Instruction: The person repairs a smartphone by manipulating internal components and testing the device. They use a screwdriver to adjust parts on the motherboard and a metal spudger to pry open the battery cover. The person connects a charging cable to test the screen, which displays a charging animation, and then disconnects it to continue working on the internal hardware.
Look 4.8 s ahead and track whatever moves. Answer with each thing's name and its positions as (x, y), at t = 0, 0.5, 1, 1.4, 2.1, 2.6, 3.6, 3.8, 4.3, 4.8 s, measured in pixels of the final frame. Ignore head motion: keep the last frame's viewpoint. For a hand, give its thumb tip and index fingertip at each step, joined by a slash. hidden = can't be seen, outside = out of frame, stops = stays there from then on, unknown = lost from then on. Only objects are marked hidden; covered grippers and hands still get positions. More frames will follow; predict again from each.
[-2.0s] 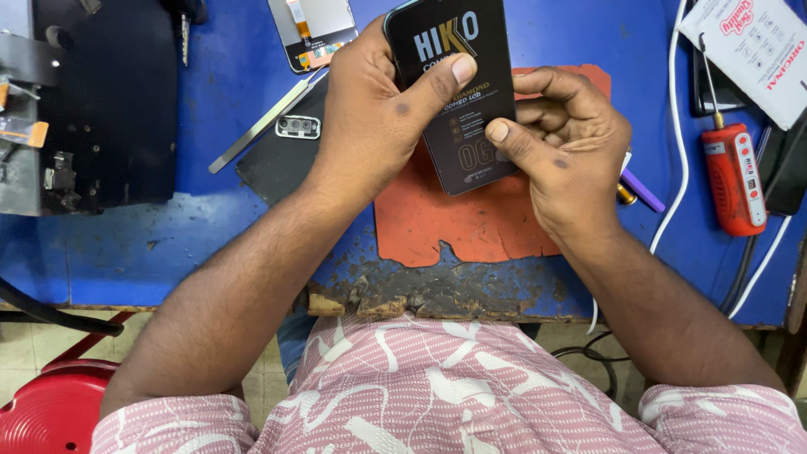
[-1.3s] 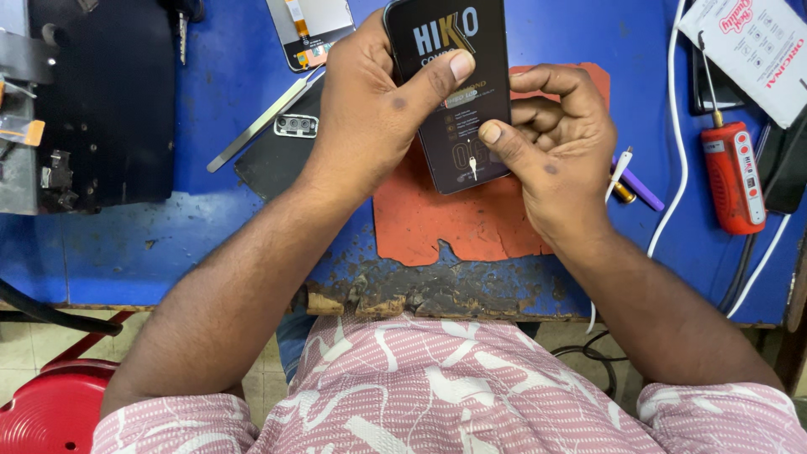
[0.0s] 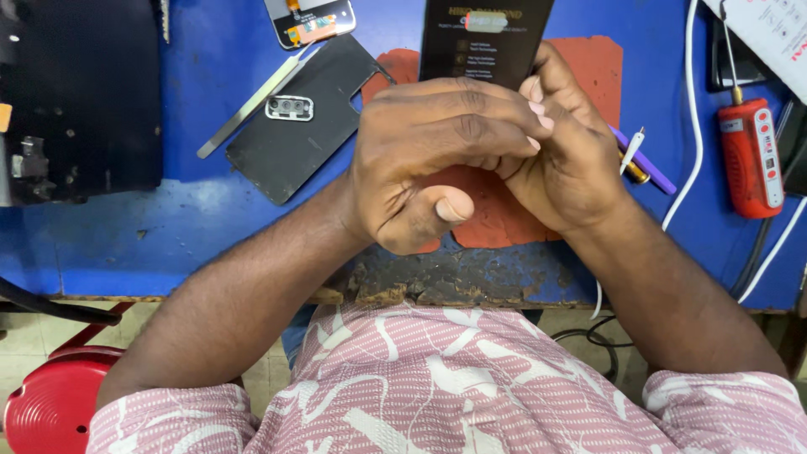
smartphone with printed screen film: (483, 38) (485, 45) (492, 38) (435, 33) (465, 139) (468, 142) (477, 142) (479, 143) (482, 155) (436, 91)
blue phone midframe with metallic sheet: hidden hidden hidden (437, 42) (462, 154) (466, 159) (476, 158) (477, 159) (482, 164) (440, 89)
left hand: (461, 197)/(523, 144) (467, 212)/(529, 162) (443, 172)/(508, 136) (496, 89)/outside (408, 30)/(517, 44) (405, 32)/(503, 49) (464, 53)/(530, 41) (470, 56)/(535, 49) (490, 68)/(552, 65) outside/(413, 8)
right hand: (533, 95)/(506, 60) (542, 70)/(504, 59) (552, 70)/(512, 60) (486, 127)/(500, 71) (473, 150)/(481, 141) (487, 133)/(499, 122) (495, 118)/(495, 115) (495, 124)/(497, 114) (510, 119)/(510, 125) (480, 172)/(514, 112)

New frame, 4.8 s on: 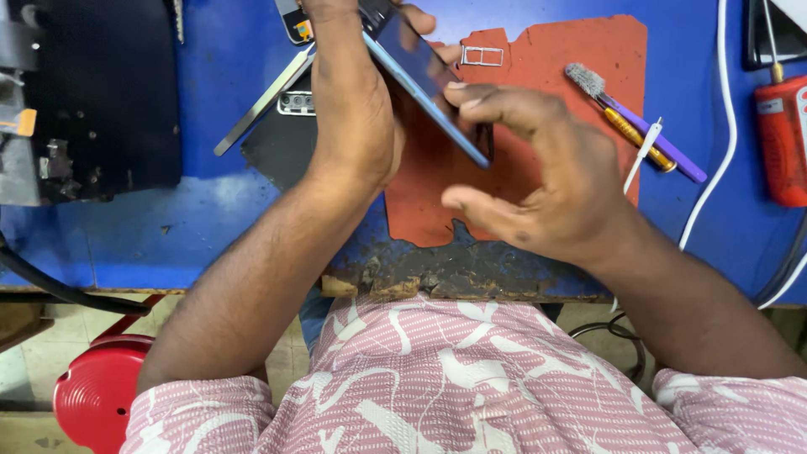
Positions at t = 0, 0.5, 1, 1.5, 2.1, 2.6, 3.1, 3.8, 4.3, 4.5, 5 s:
smartphone with printed screen film: (422, 86) (403, 88) (408, 84) (446, 80) (466, 64) (484, 87) (511, 96) (424, 73) (425, 106) (417, 59) (457, 80)
blue phone midframe with metallic sheet: (426, 83) (406, 86) (410, 81) (466, 77) (502, 46) (509, 38) (526, 73) (434, 68) (455, 84) (448, 87) (463, 107)
left hand: outside/(396, 2) outside outside (446, 14)/outside (507, 95)/outside (527, 111)/(469, 22) (494, 113)/(517, 49) (430, 106)/outside (395, 77)/outside (338, 20)/outside (365, 55)/(459, 1)
right hand: (469, 167)/(499, 104) (490, 134)/(486, 82) (489, 129)/(502, 79) (503, 114)/(531, 57) (527, 77)/(567, 8) (542, 61)/(526, 30) (571, 81)/(561, 75) (471, 174)/(478, 62) (458, 160)/(491, 47) (433, 180)/(506, 36) (455, 124)/(506, 71)

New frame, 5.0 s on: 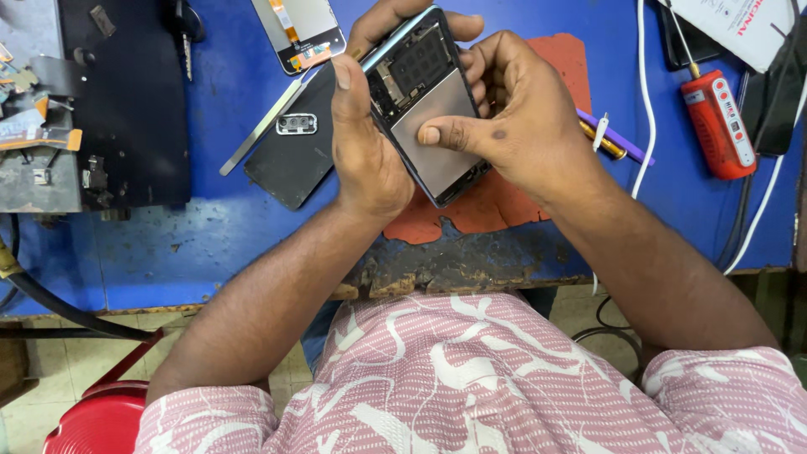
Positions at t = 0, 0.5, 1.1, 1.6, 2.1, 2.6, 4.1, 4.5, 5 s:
smartphone with printed screen film: (419, 91) (433, 91) (429, 89) (433, 96) (398, 87) (399, 118) (435, 203) (412, 235) (409, 209)
blue phone midframe with metallic sheet: (429, 116) (438, 120) (433, 117) (437, 120) (440, 128) (501, 34) hidden hidden hidden
white charging cable: (599, 132) (599, 132) (599, 132) (599, 132) (599, 132) (599, 132) (599, 132) (599, 132) (555, 168)
left hand: (331, 72)/(415, 22) (359, 82)/(443, 27) (351, 87)/(435, 27) (367, 94)/(443, 35) (305, 43)/(395, 28) (301, 35)/(383, 26) (356, 225)/(365, 186) (363, 238)/(366, 201) (348, 215)/(355, 180)
right hand: (425, 133)/(467, 83) (434, 142)/(469, 99) (431, 139)/(483, 105) (434, 139)/(486, 112) (467, 115)/(490, 91) (540, 32)/(548, 24) (479, 239)/(456, 196) (458, 282)/(444, 228) (559, 174)/(561, 167)

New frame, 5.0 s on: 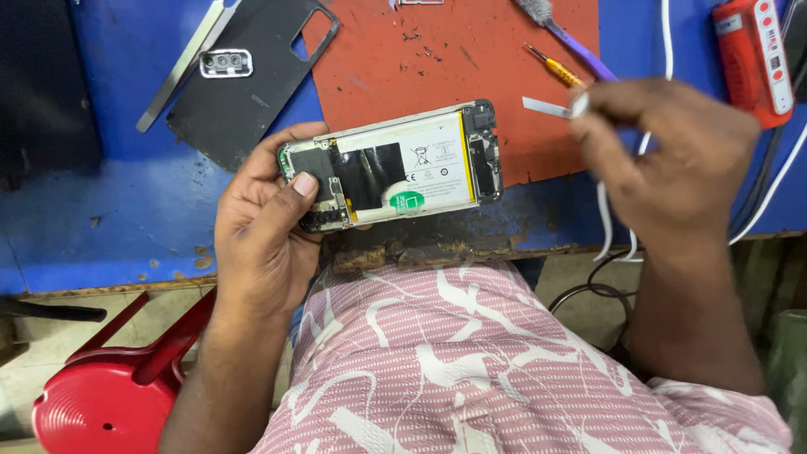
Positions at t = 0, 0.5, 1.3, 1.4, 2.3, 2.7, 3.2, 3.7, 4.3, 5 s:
white charging cable: (583, 106) (516, 169) (513, 174) (513, 179) (512, 172) (512, 170) (530, 166) stops
left hand: (309, 178)/(317, 126) (320, 181)/(320, 125) (320, 184)/(320, 128) (321, 185)/(324, 129) (326, 186)/(326, 127) (328, 187)/(328, 129) (328, 185)/(328, 130) (324, 184)/(324, 129) (327, 184)/(328, 130) (332, 182)/(335, 127)
right hand: (589, 115)/(594, 106) (528, 165)/(526, 163) (525, 178)/(523, 171) (524, 180)/(522, 172) (526, 171)/(516, 168) (524, 171)/(513, 160) (523, 177)/(522, 156) (515, 176)/(519, 147) (508, 173)/(519, 147) (526, 171)/(547, 111)

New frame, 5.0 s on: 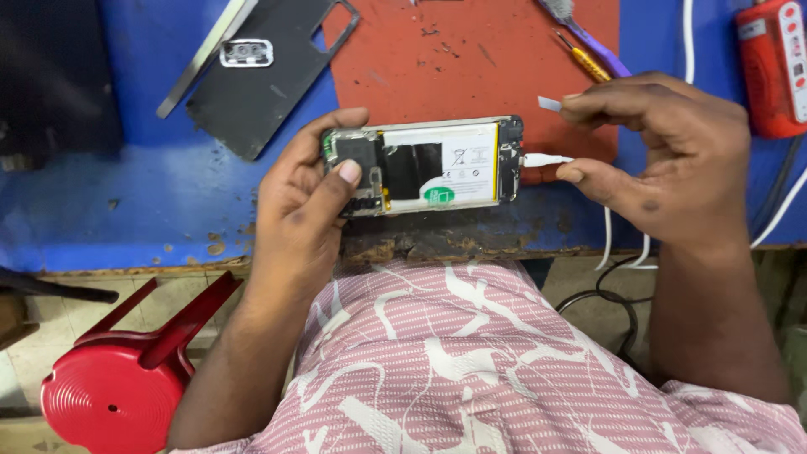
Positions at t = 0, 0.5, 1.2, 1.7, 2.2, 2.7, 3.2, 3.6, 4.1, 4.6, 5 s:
smartphone with printed screen film: (422, 166) (441, 154) (438, 144) (448, 138) (452, 166) (443, 113) (461, 182) (454, 194) (437, 170) (442, 167) (439, 157)
white charging cable: (547, 159) (544, 148) (561, 139) (556, 132) (681, 100) (610, 251) (674, 67) (638, 135) (670, 86) (599, 260) (609, 261)
left hand: (354, 167)/(359, 114) (344, 155)/(337, 99) (396, 198)/(388, 117) (407, 198)/(402, 98) (401, 222)/(416, 154) (387, 126)/(368, 101) (394, 201)/(391, 197) (406, 234)/(399, 217) (398, 188)/(392, 166) (394, 169)/(393, 149) (392, 149)/(400, 115)
right hand: (549, 163)/(573, 103) (488, 204)/(491, 110) (656, 109)/(651, 87) (538, 158)/(554, 113) (498, 203)/(495, 152) (502, 123)/(505, 104) (515, 155)/(524, 164) (503, 169)/(517, 175) (501, 170)/(514, 148) (497, 170)/(497, 140) (504, 154)/(492, 127)

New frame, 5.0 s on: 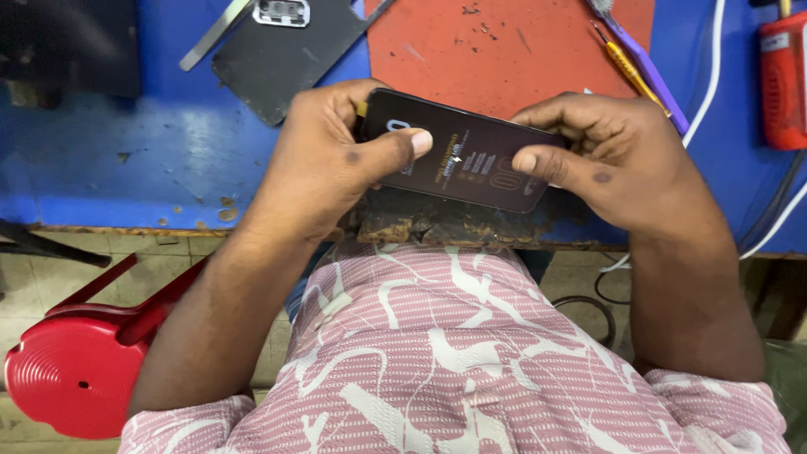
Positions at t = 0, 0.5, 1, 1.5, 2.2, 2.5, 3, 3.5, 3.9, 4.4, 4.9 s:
smartphone with printed screen film: (463, 154) (470, 83) outside outside outside outside outside outside outside outside outside
white charging cable: (615, 265) (580, 179) (521, 131) (510, 133) (515, 118) (515, 119) (555, 90) (553, 100) (532, 145) (571, 102) (559, 98)
left hand: (423, 141)/(431, 110) (439, 55)/(438, 18) outside outside outside outside (557, 15)/outside outside outside (583, 4)/(516, 35) (571, 22)/(546, 29)
right hand: (523, 157)/(512, 131) (532, 127)/(518, 97) (523, 28)/(534, 1) (541, 31)/outside (522, 55)/(542, 5) (521, 59)/outside outside (611, 7)/outside (564, 68)/(569, 3) outside outside

